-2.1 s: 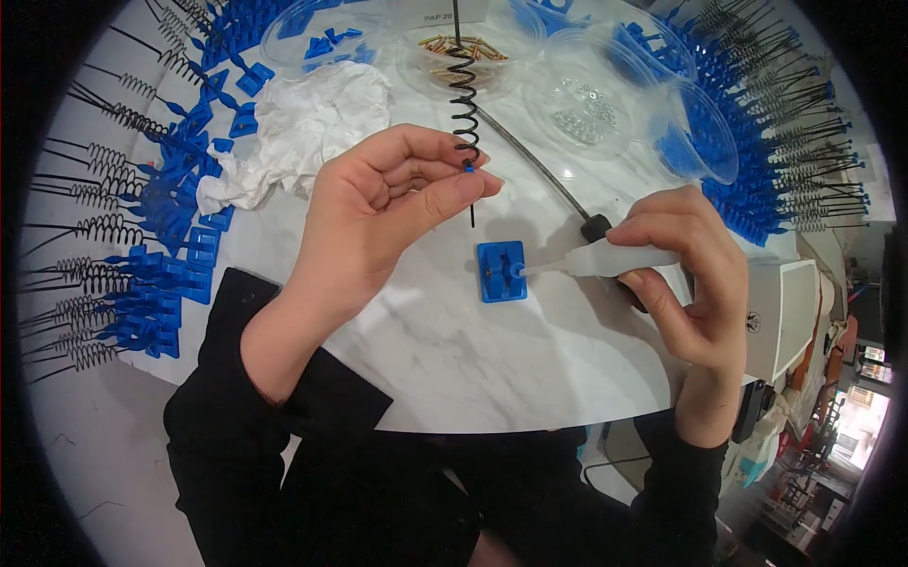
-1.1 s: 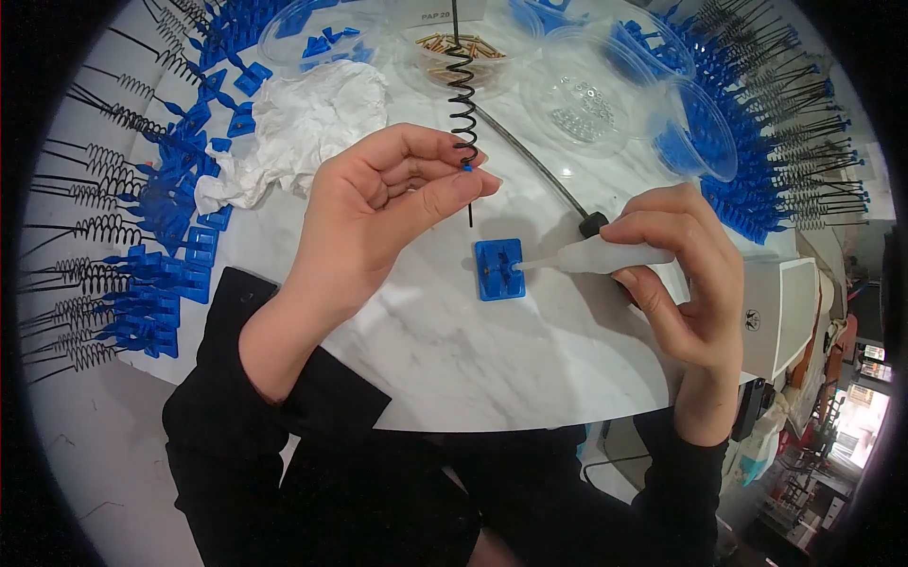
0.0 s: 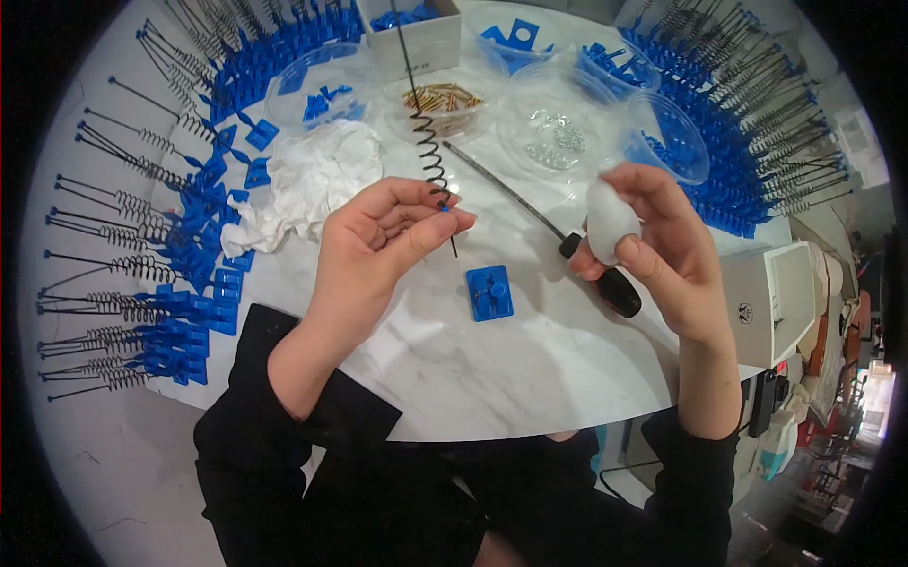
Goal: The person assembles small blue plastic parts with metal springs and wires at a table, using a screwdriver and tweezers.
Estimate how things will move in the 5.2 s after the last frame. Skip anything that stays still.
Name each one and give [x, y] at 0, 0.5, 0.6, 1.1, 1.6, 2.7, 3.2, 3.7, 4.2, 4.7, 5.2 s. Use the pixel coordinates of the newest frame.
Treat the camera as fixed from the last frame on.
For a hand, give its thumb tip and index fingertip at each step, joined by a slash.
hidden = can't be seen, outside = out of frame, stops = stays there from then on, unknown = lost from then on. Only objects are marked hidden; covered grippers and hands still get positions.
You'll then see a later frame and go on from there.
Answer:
black coiled wire antenna with blue ends: [426, 139] [396, 151] [394, 156] [406, 150] [485, 198] [639, 215] [620, 253] [625, 273] [623, 268] [599, 271] [588, 276]
translucent white glue bottle: [611, 221] [597, 202] [586, 202] [576, 195] hidden hidden [576, 200] stops
left hand: [447, 225]/[447, 201] [430, 219]/[426, 193] [429, 218]/[425, 191] [435, 221]/[435, 180] [482, 270]/[477, 204] [505, 278]/[492, 176] [495, 304]/[494, 275] [492, 302]/[486, 286] stops
right hand: [623, 243]/[602, 191] [602, 221]/[612, 187] [593, 219]/[604, 186] [585, 216]/[604, 178] [546, 295]/[548, 222] [591, 255]/[590, 214] [555, 279]/[564, 243] [553, 293]/[562, 251] [551, 291]/[563, 245] [536, 291]/[541, 264] [531, 293]/[531, 263]

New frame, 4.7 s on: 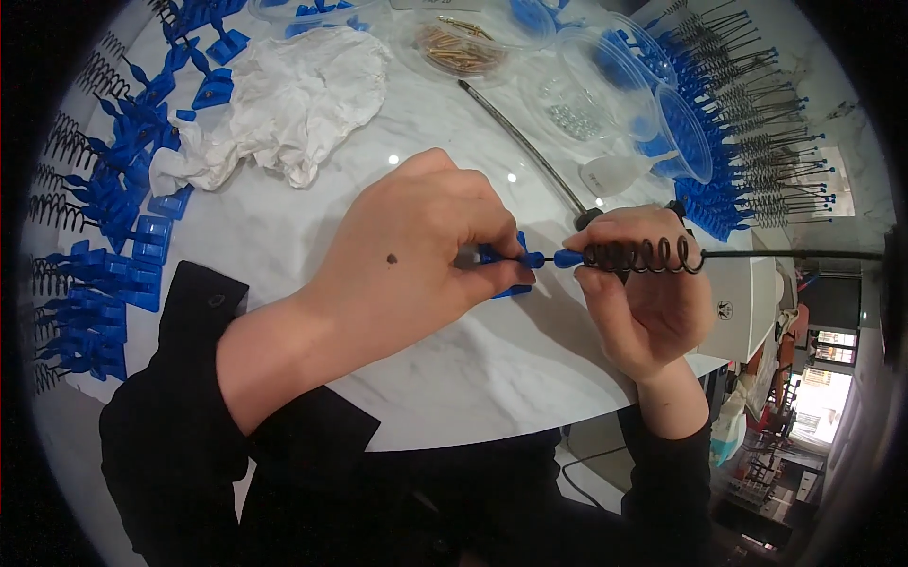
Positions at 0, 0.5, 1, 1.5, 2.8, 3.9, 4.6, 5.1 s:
black coiled wire antenna with blue ends: [658, 255] [647, 258] [691, 256] [675, 250] [681, 248] [677, 255] [682, 248] [684, 253]
right hand: [574, 269]/[596, 237] [568, 270]/[585, 234] [593, 269]/[655, 219] [585, 271]/[628, 224] [584, 268]/[641, 216] [580, 277]/[629, 226] [599, 264]/[637, 215] [585, 272]/[636, 218]

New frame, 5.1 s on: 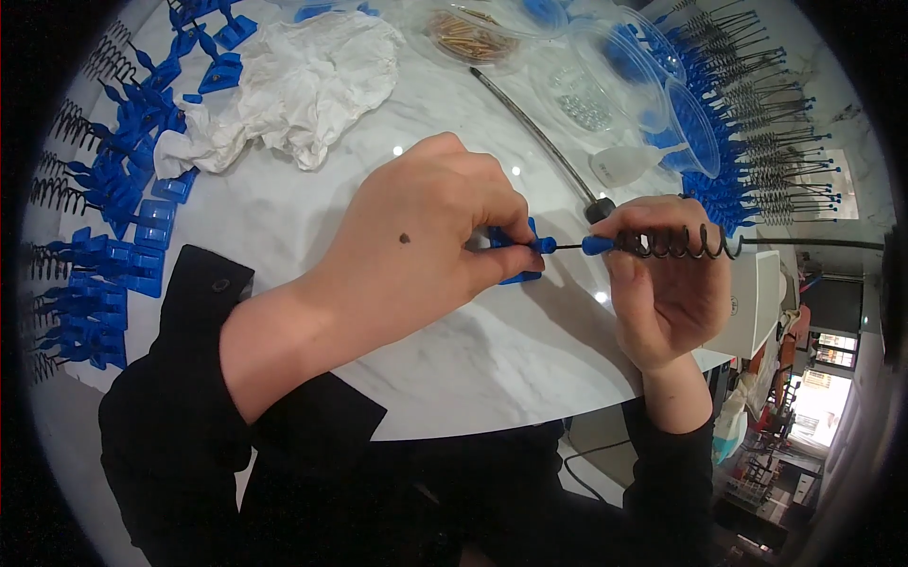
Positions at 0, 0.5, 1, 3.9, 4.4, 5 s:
black coiled wire antenna with blue ends: [694, 242] [692, 242] [690, 240] [658, 233] stops
right hand: [594, 260]/[647, 206] [615, 254]/[637, 212] [613, 252]/[636, 207] [581, 252]/[598, 215] [593, 254]/[602, 209] unknown

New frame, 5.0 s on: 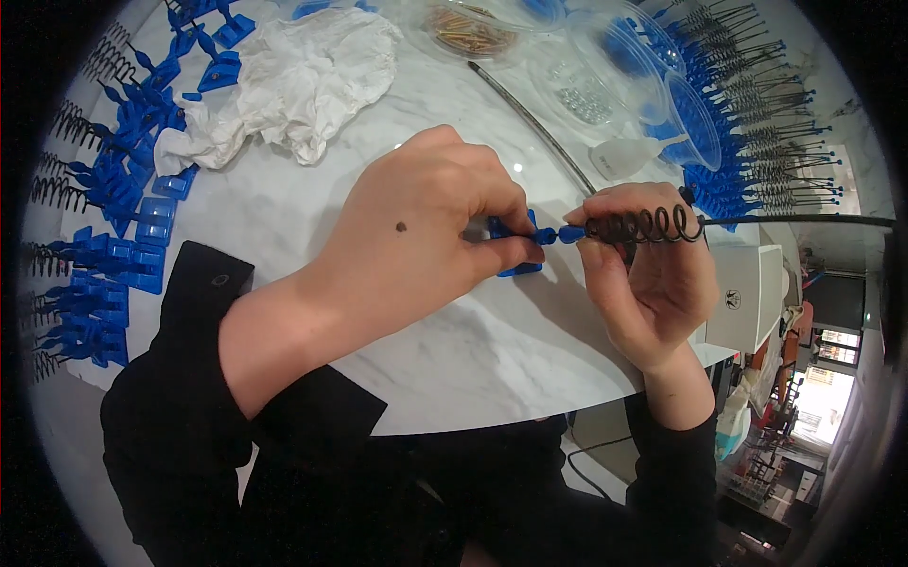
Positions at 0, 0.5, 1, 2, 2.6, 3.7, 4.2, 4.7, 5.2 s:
black coiled wire antenna with blue ends: [660, 225] [660, 225] [659, 201] [672, 194] [680, 205] [680, 206] [690, 224] [686, 211] [689, 202]
left hand: [496, 244]/[503, 226] [495, 243]/[507, 225] [507, 239]/[526, 220] [530, 244]/[532, 223] [525, 250]/[533, 229] [531, 256]/[534, 233] [526, 255]/[533, 237] [531, 252]/[533, 229] unknown

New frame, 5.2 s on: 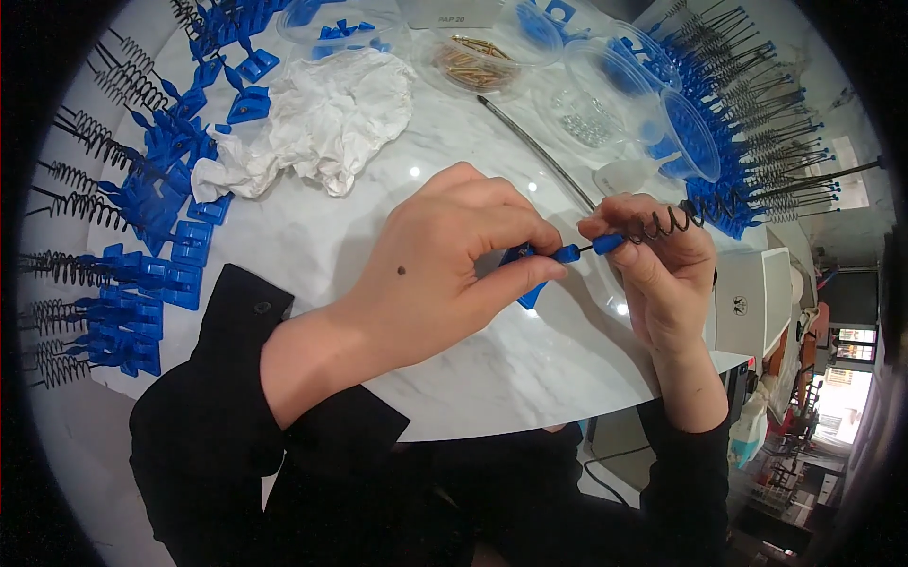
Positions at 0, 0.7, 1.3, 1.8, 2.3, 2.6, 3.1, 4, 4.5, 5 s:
black coiled wire antenna with blue ends: [675, 217] [663, 216] [659, 216] [663, 215] [663, 217] [664, 214] [661, 213] [650, 186] [633, 143] [621, 143]
blue square plastic base: [525, 275] [525, 278] [523, 279] [522, 280] [524, 281] [525, 279] [524, 281] [523, 283] [530, 291] [526, 308]
right hand: [613, 260]/[607, 206] [601, 254]/[596, 225] [588, 263]/[577, 232] [588, 259]/[577, 232] [591, 261]/[579, 236] [592, 259]/[580, 234] [588, 259]/[576, 236] [573, 252]/[574, 234] [607, 228]/[581, 207] [607, 232]/[576, 217]

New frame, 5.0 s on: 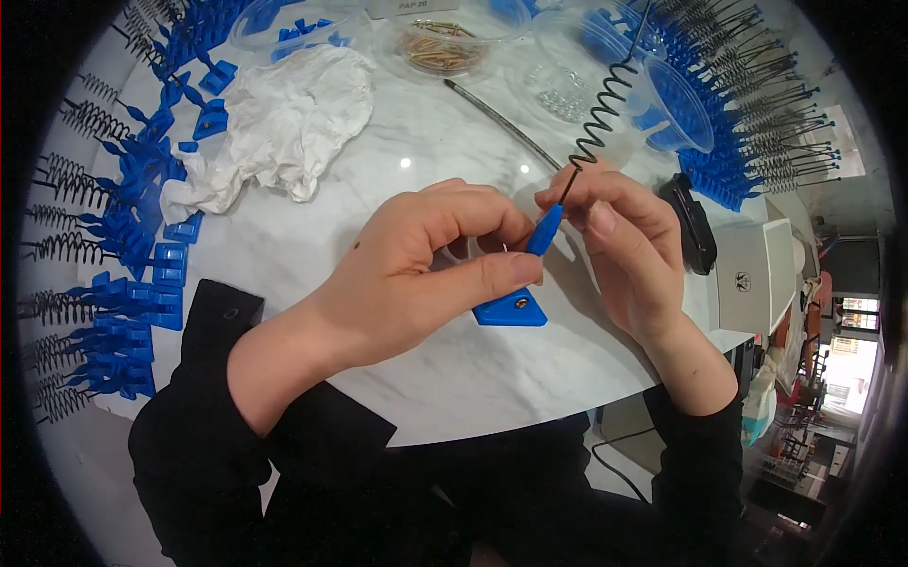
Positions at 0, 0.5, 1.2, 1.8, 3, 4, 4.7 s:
black coiled wire antenna with blue ends: [603, 113] [628, 148] [621, 156] [572, 153] [555, 162] stops
blue square plastic base: [511, 302] [504, 308] [494, 303] [478, 297] stops
left hand: [525, 273]/[520, 270] [521, 290]/[504, 275] [512, 277]/[501, 263] [499, 274]/[486, 261] stops
right hand: [594, 213]/[559, 199] [567, 239]/[561, 226] [549, 245]/[550, 231] [532, 240]/[532, 231] [523, 248]/[527, 240] stops

